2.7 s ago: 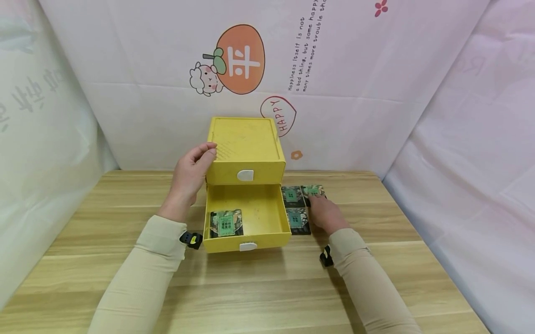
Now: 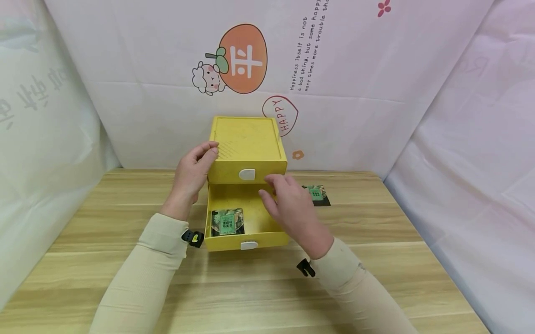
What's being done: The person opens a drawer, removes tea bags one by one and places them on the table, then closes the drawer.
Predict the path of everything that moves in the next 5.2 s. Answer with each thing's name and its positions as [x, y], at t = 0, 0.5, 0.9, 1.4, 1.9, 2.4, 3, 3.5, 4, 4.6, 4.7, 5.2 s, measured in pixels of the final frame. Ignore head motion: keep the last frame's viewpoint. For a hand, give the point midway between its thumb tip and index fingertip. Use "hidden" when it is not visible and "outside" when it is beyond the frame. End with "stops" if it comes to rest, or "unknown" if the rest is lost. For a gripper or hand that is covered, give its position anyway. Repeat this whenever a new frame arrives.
green and black tea bag: [227, 223] [227, 223] [227, 223] [227, 223] [227, 223] [227, 223] [226, 222] [226, 222] [226, 219] [230, 213] [231, 211] [236, 203]
right hand: [268, 187] [258, 198] [251, 206] [246, 211] [243, 213] [242, 213] [242, 210] [240, 213] [241, 219] [251, 214] [251, 212] [255, 207]

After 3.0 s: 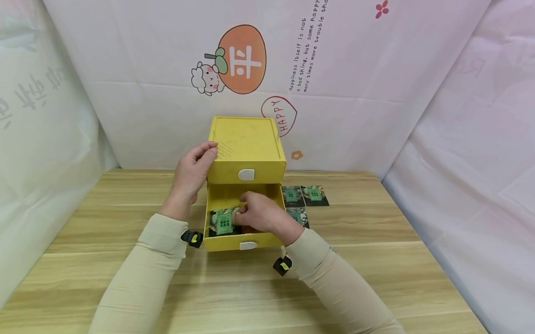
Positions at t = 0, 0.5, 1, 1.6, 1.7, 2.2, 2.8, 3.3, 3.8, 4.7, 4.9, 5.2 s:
green and black tea bag: [225, 222] [225, 222] [225, 219] [229, 213] [230, 211] [236, 203] [245, 191] [258, 184] [283, 177] [315, 188] [318, 194] [320, 202]
right hand: [241, 210] [240, 213] [240, 219] [250, 214] [251, 212] [254, 207] [262, 195] [275, 187] [298, 178] [329, 191] [332, 197] [337, 205]

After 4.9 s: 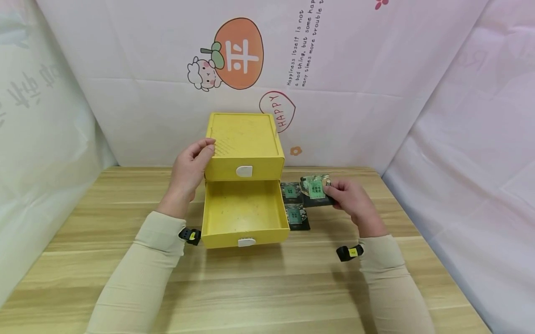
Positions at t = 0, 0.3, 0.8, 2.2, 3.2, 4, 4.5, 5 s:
green and black tea bag: [317, 190] [319, 198] [321, 209] [321, 214] stops
right hand: [331, 193] [336, 201] [337, 210] [337, 217] [335, 213] [334, 196] [325, 185] [313, 182]

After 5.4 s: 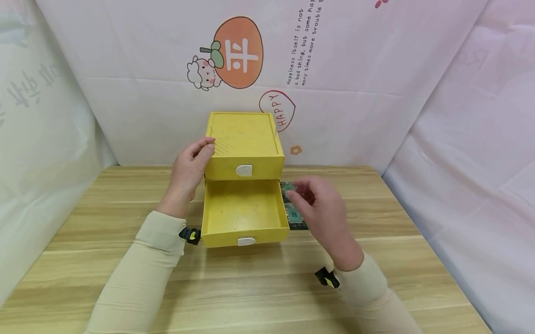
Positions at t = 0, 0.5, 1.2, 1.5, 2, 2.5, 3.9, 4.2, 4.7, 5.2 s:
yellow drawer with white handle: [245, 216] [245, 216] [245, 216] [244, 216] [245, 216] [244, 213] [243, 199] stops
right hand: [295, 192] [275, 210] [249, 237] [245, 239] [248, 236] [248, 229] [245, 207] [245, 206] [246, 202] [246, 198]

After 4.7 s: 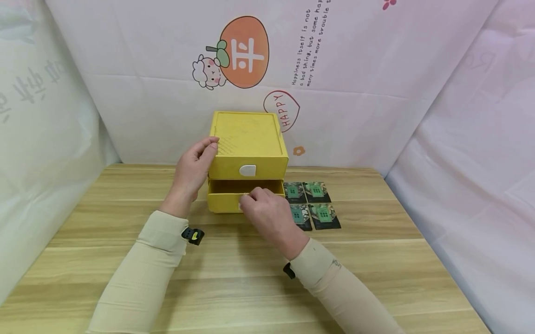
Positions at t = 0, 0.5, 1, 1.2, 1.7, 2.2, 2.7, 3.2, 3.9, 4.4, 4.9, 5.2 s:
right hand: [249, 202] [249, 198] [249, 193] [249, 191] [249, 188] [248, 188] [249, 187] [248, 189] [250, 203] stops

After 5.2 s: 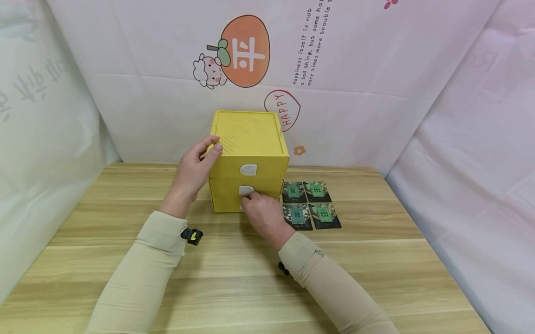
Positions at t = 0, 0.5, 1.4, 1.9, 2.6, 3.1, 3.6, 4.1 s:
yellow drawer with white handle: [245, 205] [245, 207] [245, 210] [245, 212] [246, 217] [245, 220] [246, 224] [246, 228]
right hand: [251, 204] [251, 207] [252, 213] [254, 216] [254, 226] [255, 232] [253, 240] [256, 246]

